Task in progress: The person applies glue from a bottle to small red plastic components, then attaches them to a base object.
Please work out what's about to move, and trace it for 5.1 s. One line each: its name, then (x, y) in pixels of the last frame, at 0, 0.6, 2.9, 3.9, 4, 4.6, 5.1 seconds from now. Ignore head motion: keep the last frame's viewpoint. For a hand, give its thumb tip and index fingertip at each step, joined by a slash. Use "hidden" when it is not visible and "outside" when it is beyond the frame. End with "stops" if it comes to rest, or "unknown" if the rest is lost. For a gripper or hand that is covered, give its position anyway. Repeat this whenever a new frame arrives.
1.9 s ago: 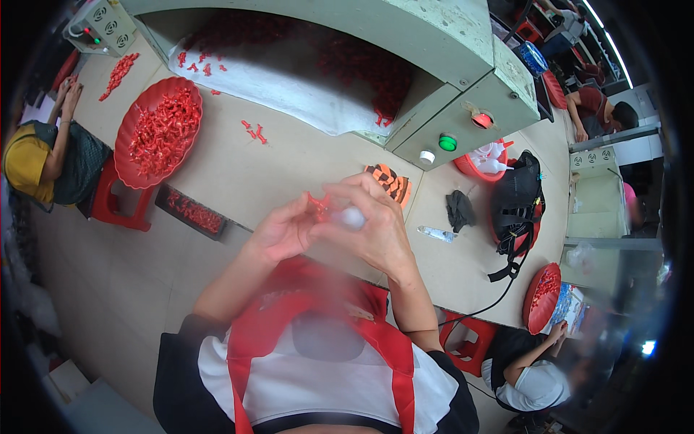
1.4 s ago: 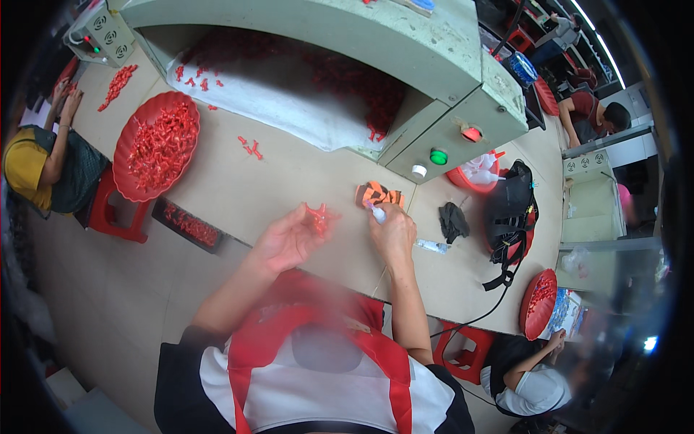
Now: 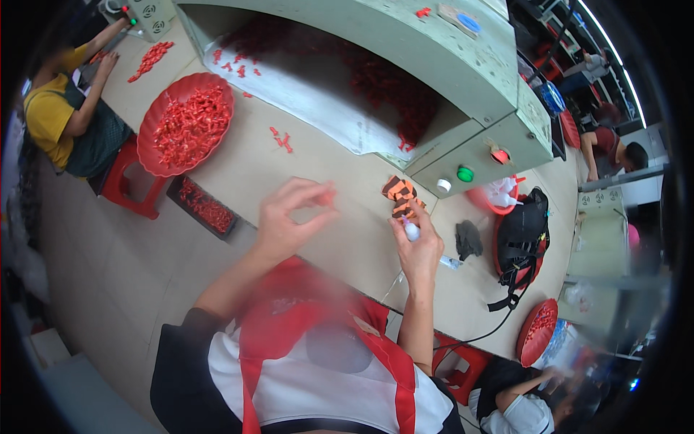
white glue bottle with purple nozzle: (411, 230) (398, 237) (415, 289) (415, 286) (417, 285) (378, 182) (384, 195)
red plastic toy figure: (325, 197) (313, 181) (366, 223) (365, 222) (365, 222) (316, 193) (307, 194)
left hand: (336, 215)/(336, 188) (321, 197)/(312, 171) (358, 224)/(368, 204) (356, 221)/(368, 202) (357, 221)/(369, 204) (309, 191)/(319, 176) unknown
right hand: (398, 224)/(413, 206) (387, 230)/(396, 221) (399, 280)/(420, 264) (402, 278)/(417, 260) (398, 275)/(415, 260) (369, 194)/(379, 181) (402, 122)/(404, 118)

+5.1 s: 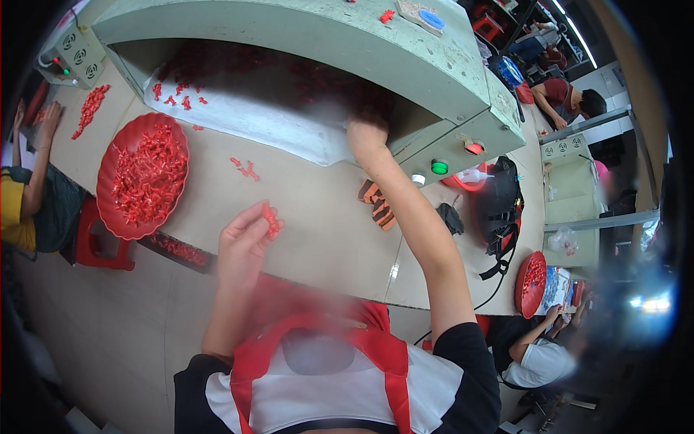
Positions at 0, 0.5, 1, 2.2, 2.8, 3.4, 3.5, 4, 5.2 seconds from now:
white glue bottle with purple nozzle: (362, 204) (374, 220) (388, 238) (387, 276) (395, 259) (393, 247) (392, 244) (382, 229) (375, 255)
red plastic toy figure: (285, 222) (277, 225) (323, 229) (344, 239) (341, 251) (339, 248) (338, 248) (328, 253) hidden
small red plastic limb piece: hidden hidden (338, 233) (351, 246) (350, 252) (347, 248) (346, 246) hidden hidden
right hand: (357, 118)/(358, 114) (354, 122)/(354, 119) (351, 237)/(351, 230) (357, 255)/(366, 250) (359, 258)/(365, 250) (358, 252)/(360, 243) (358, 249)/(359, 241) (353, 245)/(354, 237) (351, 254)/(355, 234)

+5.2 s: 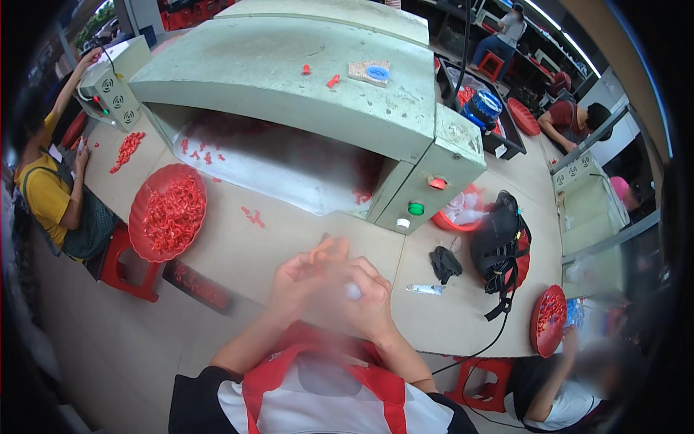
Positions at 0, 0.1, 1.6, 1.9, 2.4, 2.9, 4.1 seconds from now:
white glue bottle with purple nozzle: (352, 291) (352, 295) (402, 274) (405, 267) (376, 329) (371, 325) (369, 315)
red plastic toy figure: hidden hidden (340, 275) (324, 265) (318, 272) stops
left hand: (324, 280)/(322, 261) (325, 281)/(322, 263) (341, 284)/(339, 262) (324, 280)/(326, 256) (323, 291)/(320, 261) (321, 291)/(320, 265) (318, 289)/(315, 261)
right hand: (332, 290)/(333, 271) (333, 291)/(335, 273) (380, 274)/(390, 252) (395, 275)/(407, 255) (359, 323)/(367, 306) (352, 317)/(359, 302) (353, 308)/(360, 287)

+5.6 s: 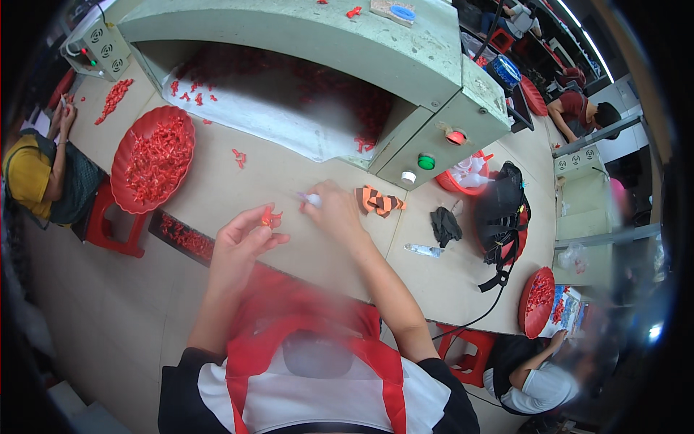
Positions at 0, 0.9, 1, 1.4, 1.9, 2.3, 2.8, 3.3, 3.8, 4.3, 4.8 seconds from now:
white glue bottle with purple nozzle: (312, 200) (319, 219) (343, 218) (376, 245) (373, 251) (381, 242) (372, 244) (359, 250) (368, 251) stops
red plastic toy figure: (269, 218) (252, 207) (272, 211) (314, 225) (319, 226) (328, 224) (323, 234) (321, 231) (320, 227) (317, 223) (309, 222)
small red plastic limb piece: hidden (295, 213) (306, 213) (325, 229) (324, 231) (330, 230) (325, 243) (326, 235) (327, 227) (326, 222) (319, 221)
left hand: (268, 228)/(271, 206) (248, 218)/(250, 195) (269, 225)/(269, 199) (314, 238)/(317, 210) (317, 238)/(323, 214) (324, 239)/(329, 212) (323, 249)/(327, 223) (318, 237)/(330, 229) (298, 210)/(328, 216) (292, 207)/(323, 212) (284, 207)/(314, 210)
right hand: (312, 205)/(314, 197) (307, 222)/(302, 211) (320, 223)/(315, 213) (335, 246)/(337, 238) (338, 240)/(343, 235) (348, 237)/(352, 233) (335, 250)/(341, 243) (328, 247)/(330, 235) (335, 244)/(342, 226) (340, 243)/(348, 226) (344, 242)/(350, 228)

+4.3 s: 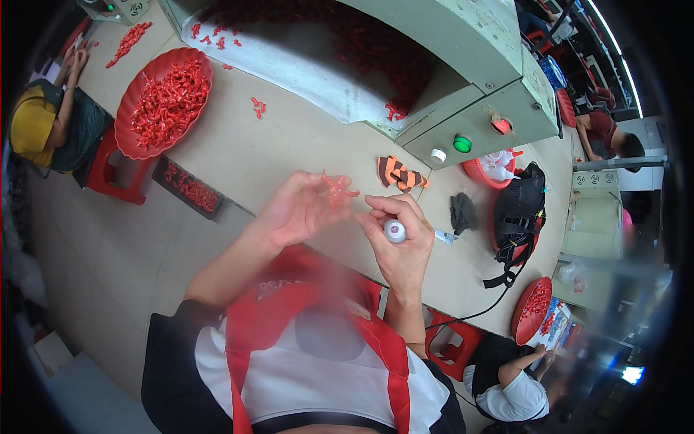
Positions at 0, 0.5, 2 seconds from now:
red plastic toy figure: (337, 192) (328, 189) (248, 118)
left hand: (312, 170)/(345, 180) (304, 169)/(336, 177) (254, 134)/(270, 125)

